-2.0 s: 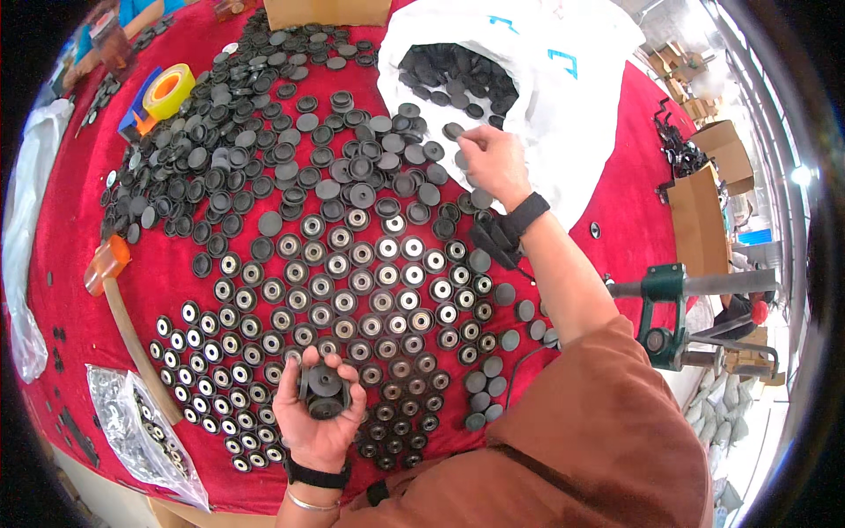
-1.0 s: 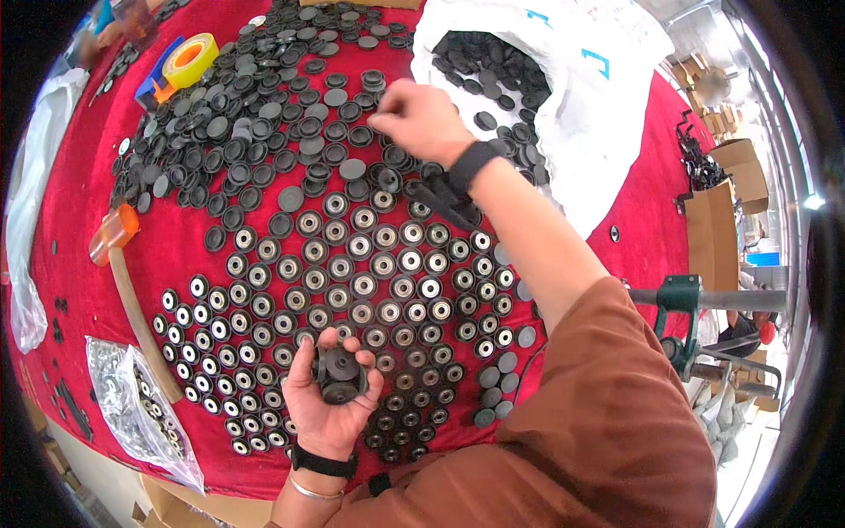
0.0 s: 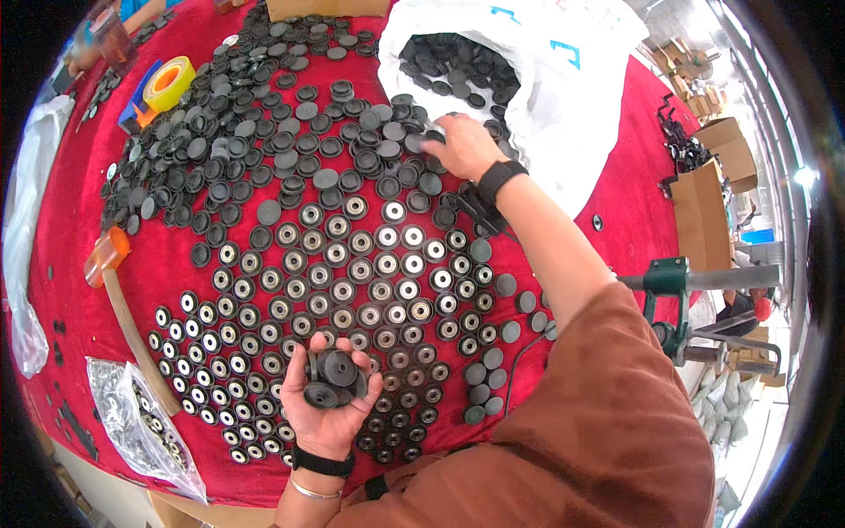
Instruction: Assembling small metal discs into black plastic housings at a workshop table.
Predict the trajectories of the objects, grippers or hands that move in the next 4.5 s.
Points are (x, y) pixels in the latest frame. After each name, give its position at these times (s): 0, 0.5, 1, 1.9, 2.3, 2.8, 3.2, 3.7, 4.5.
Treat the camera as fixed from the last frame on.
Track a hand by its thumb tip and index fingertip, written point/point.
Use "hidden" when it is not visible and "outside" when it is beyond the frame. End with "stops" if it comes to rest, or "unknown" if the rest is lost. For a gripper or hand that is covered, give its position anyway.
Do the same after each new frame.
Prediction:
handful of black plastic caps: (333, 378) (335, 379) (334, 377) (330, 377) (359, 389) (366, 434) (373, 467) (365, 459) (371, 460)
round black plastic cap: hidden hidden hidden hidden hidden hidden (518, 330) (464, 242) hidden
left hand: (295, 346)/(312, 339) (297, 347)/(316, 341) (296, 346)/(314, 342) (293, 347)/(310, 343) (321, 356)/(345, 352) (391, 433)/(408, 421) (333, 438)/(359, 437) (327, 432)/(350, 427) (333, 433)/(359, 429)
right hand: (424, 143)/(441, 129) (392, 168)/(403, 157) (389, 172)/(386, 165) (418, 113)/(429, 107) (411, 368)/(401, 351) (420, 489)/(419, 487) (531, 330)/(522, 319) (473, 237)/(472, 227) (484, 283)/(479, 268)

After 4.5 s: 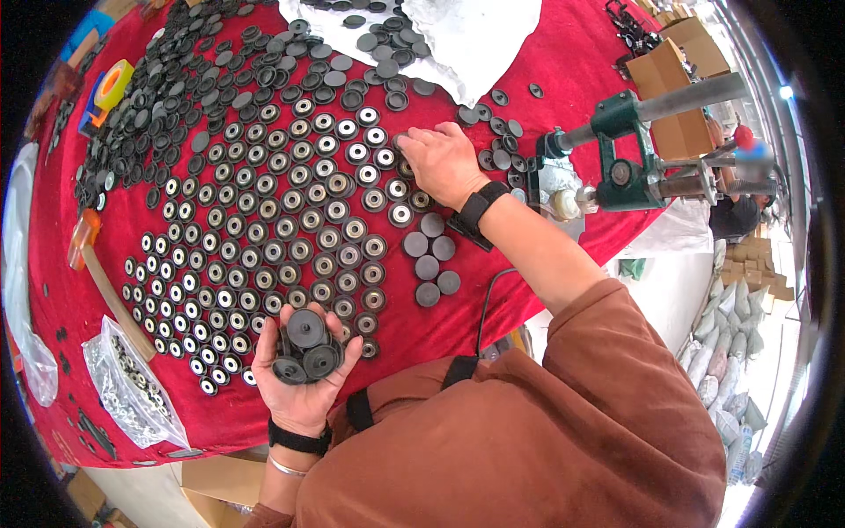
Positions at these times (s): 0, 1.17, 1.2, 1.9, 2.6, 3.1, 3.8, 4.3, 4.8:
handful of black plastic caps: (306, 347) (357, 360) (358, 358) (369, 354) (360, 355) (358, 353) (352, 358) stops
round black plastic cap: hidden hidden hidden (393, 326) (443, 189) (446, 189) hidden hidden (415, 194)
cluster of capped black housings: (430, 259) (430, 259) (430, 259) (430, 259) (430, 259) (446, 229) hidden hidden hidden
left hand: (267, 322)/(282, 305) (317, 334)/(337, 324) (318, 334)/(337, 323) (347, 315)/(375, 308) (339, 318)/(363, 316) (336, 317)/(360, 314) (328, 322)/(351, 319) (327, 320)/(351, 314) (320, 321)/(343, 315)
right hand: (416, 157)/(406, 144) (410, 151)/(386, 138) (411, 151)/(388, 138) (403, 347)/(401, 317) (439, 204)/(436, 189) (426, 263)/(419, 246) (432, 194)/(431, 183) (423, 225)/(421, 191) (425, 216)/(423, 190)

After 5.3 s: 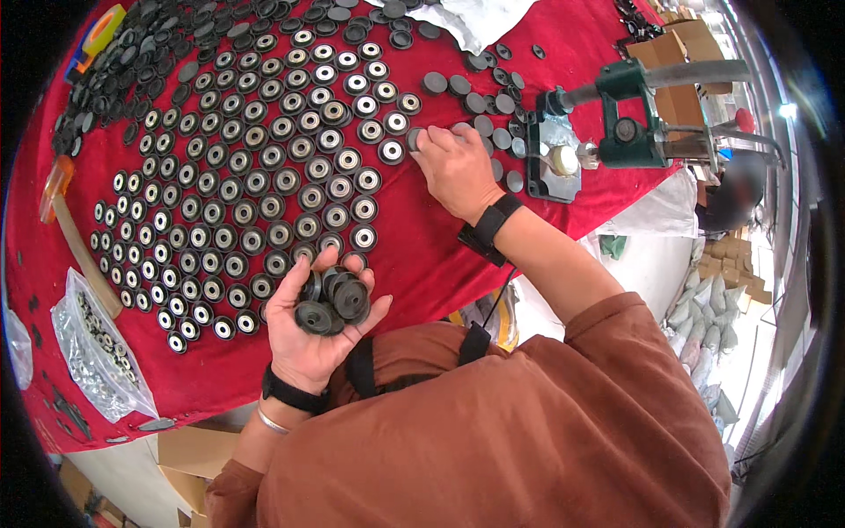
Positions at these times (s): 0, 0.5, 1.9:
handful of black plastic caps: (330, 300) (323, 300) (311, 306)
round black plastic cap: (416, 139) (428, 129) (435, 124)
left hand: (299, 259)/(323, 252) (294, 261)/(316, 252) (283, 269)/(305, 258)
right hand: (420, 154)/(421, 135) (436, 132)/(437, 127) (447, 119)/(443, 120)

